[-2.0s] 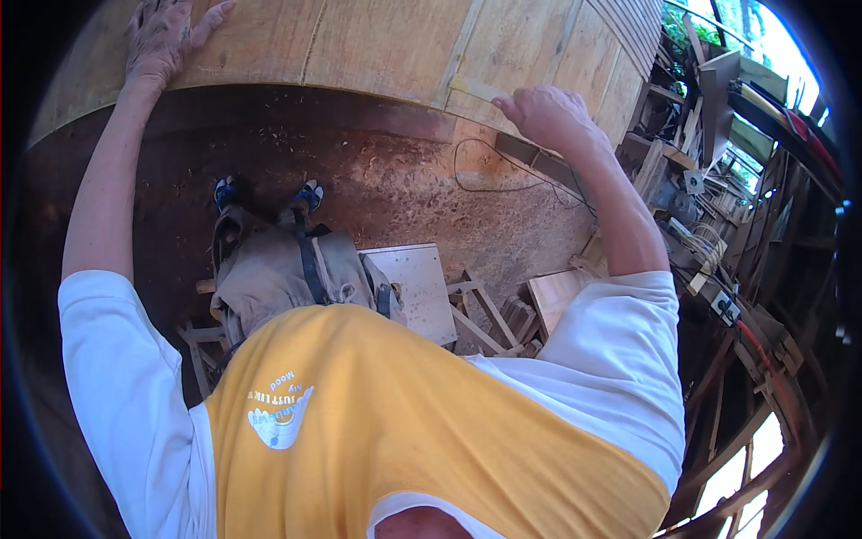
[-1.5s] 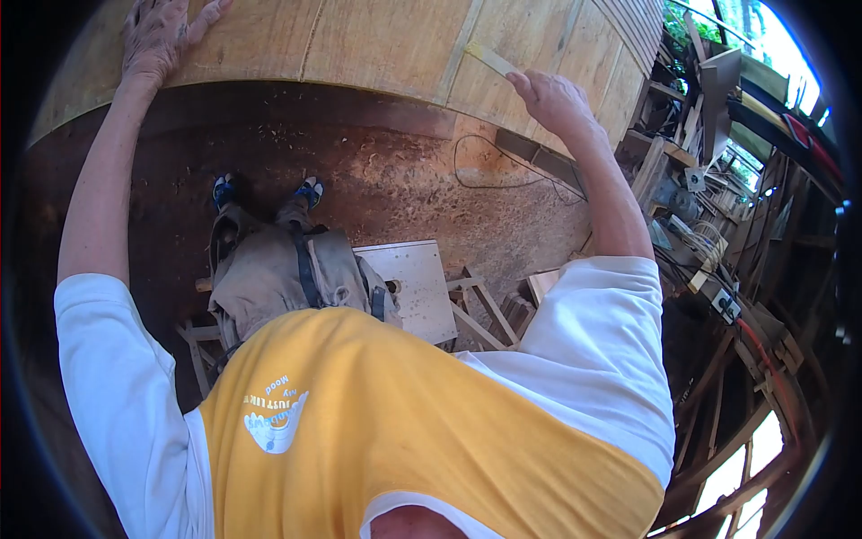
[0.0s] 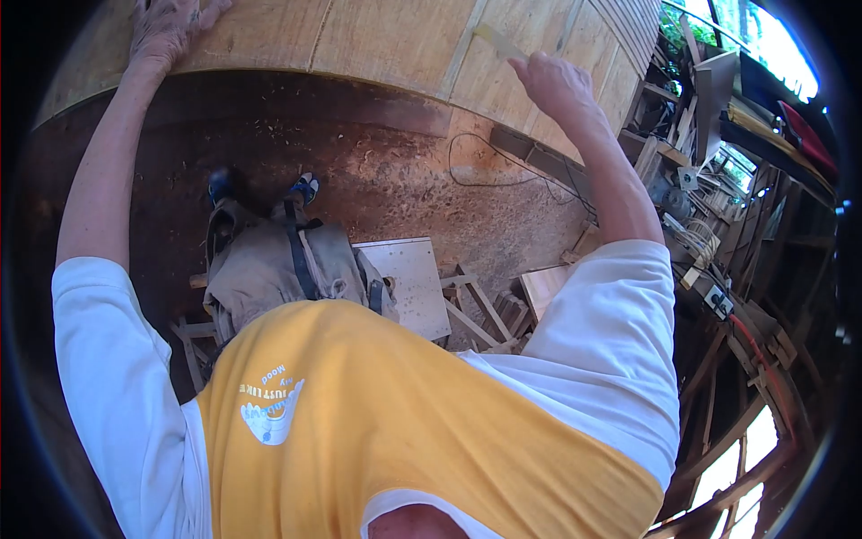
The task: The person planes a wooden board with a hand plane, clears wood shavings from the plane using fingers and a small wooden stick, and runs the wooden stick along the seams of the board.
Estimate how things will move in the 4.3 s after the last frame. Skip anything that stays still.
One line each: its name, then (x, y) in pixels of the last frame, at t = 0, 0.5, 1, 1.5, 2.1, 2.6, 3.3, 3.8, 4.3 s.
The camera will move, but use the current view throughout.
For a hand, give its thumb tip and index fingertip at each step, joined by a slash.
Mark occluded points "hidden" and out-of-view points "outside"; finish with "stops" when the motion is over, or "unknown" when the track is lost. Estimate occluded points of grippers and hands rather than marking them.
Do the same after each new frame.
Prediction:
small flat wooden stick: (519, 58) (477, 90) (451, 113) (454, 108) (458, 104) (474, 87) (492, 85) (494, 69) (494, 65)
right hand: (510, 65)/(533, 80) (467, 121)/(486, 111) (429, 136)/(454, 131) (443, 110)/(456, 115) (455, 93)/(447, 112) (474, 75)/(471, 96) (485, 86)/(493, 86) (491, 69)/(498, 86) (487, 64)/(494, 84)

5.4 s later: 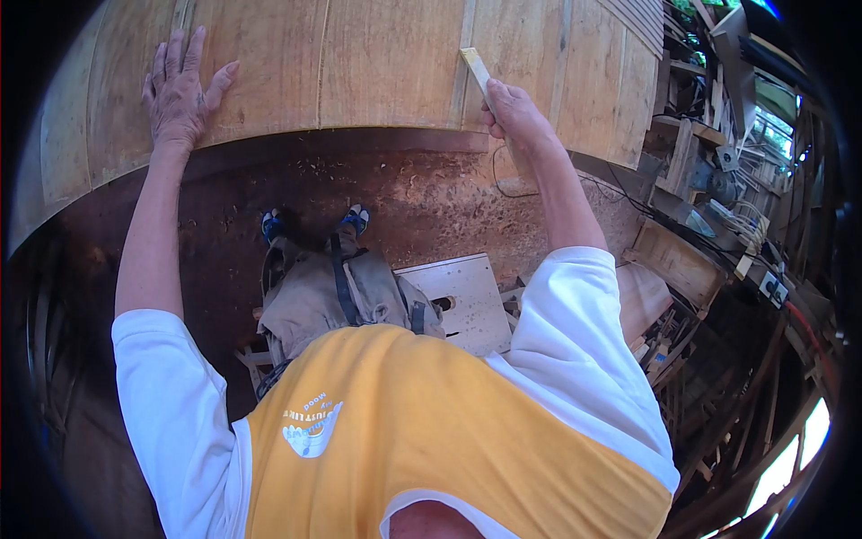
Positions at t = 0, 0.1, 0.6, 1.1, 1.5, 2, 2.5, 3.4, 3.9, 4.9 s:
small flat wooden stick: (490, 94) (494, 84) (494, 46) (496, 74) (484, 91) (474, 85) (493, 99) (460, 118) (459, 112) (474, 121)
right hand: (490, 78)/(482, 106) (492, 72)/(492, 102) (504, 41)/(529, 56) (502, 96)/(510, 89) (478, 101)/(496, 105) (464, 99)/(484, 104) (492, 98)/(496, 85) (469, 121)/(445, 148) (467, 113)/(443, 146) (464, 153)/(479, 148)

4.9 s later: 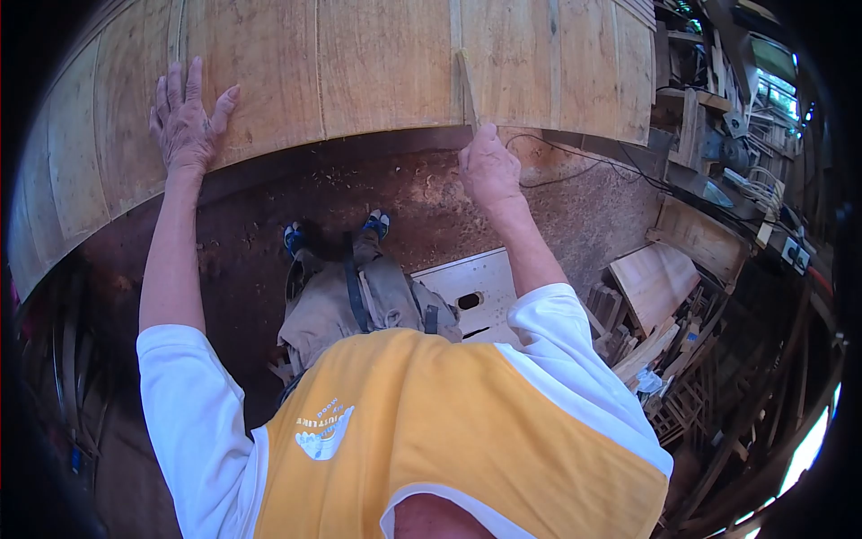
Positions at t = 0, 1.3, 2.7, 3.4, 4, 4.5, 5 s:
small flat wooden stick: (474, 115) (476, 117) (486, 101) (525, 80) (549, 24) (518, 95) (501, 82)
right hand: (468, 147)/(483, 140) (476, 129)/(472, 153) (485, 117)/(489, 128) (533, 89)/(546, 102) (546, 16)/(574, 20) (520, 90)/(529, 125) (505, 84)/(504, 120)

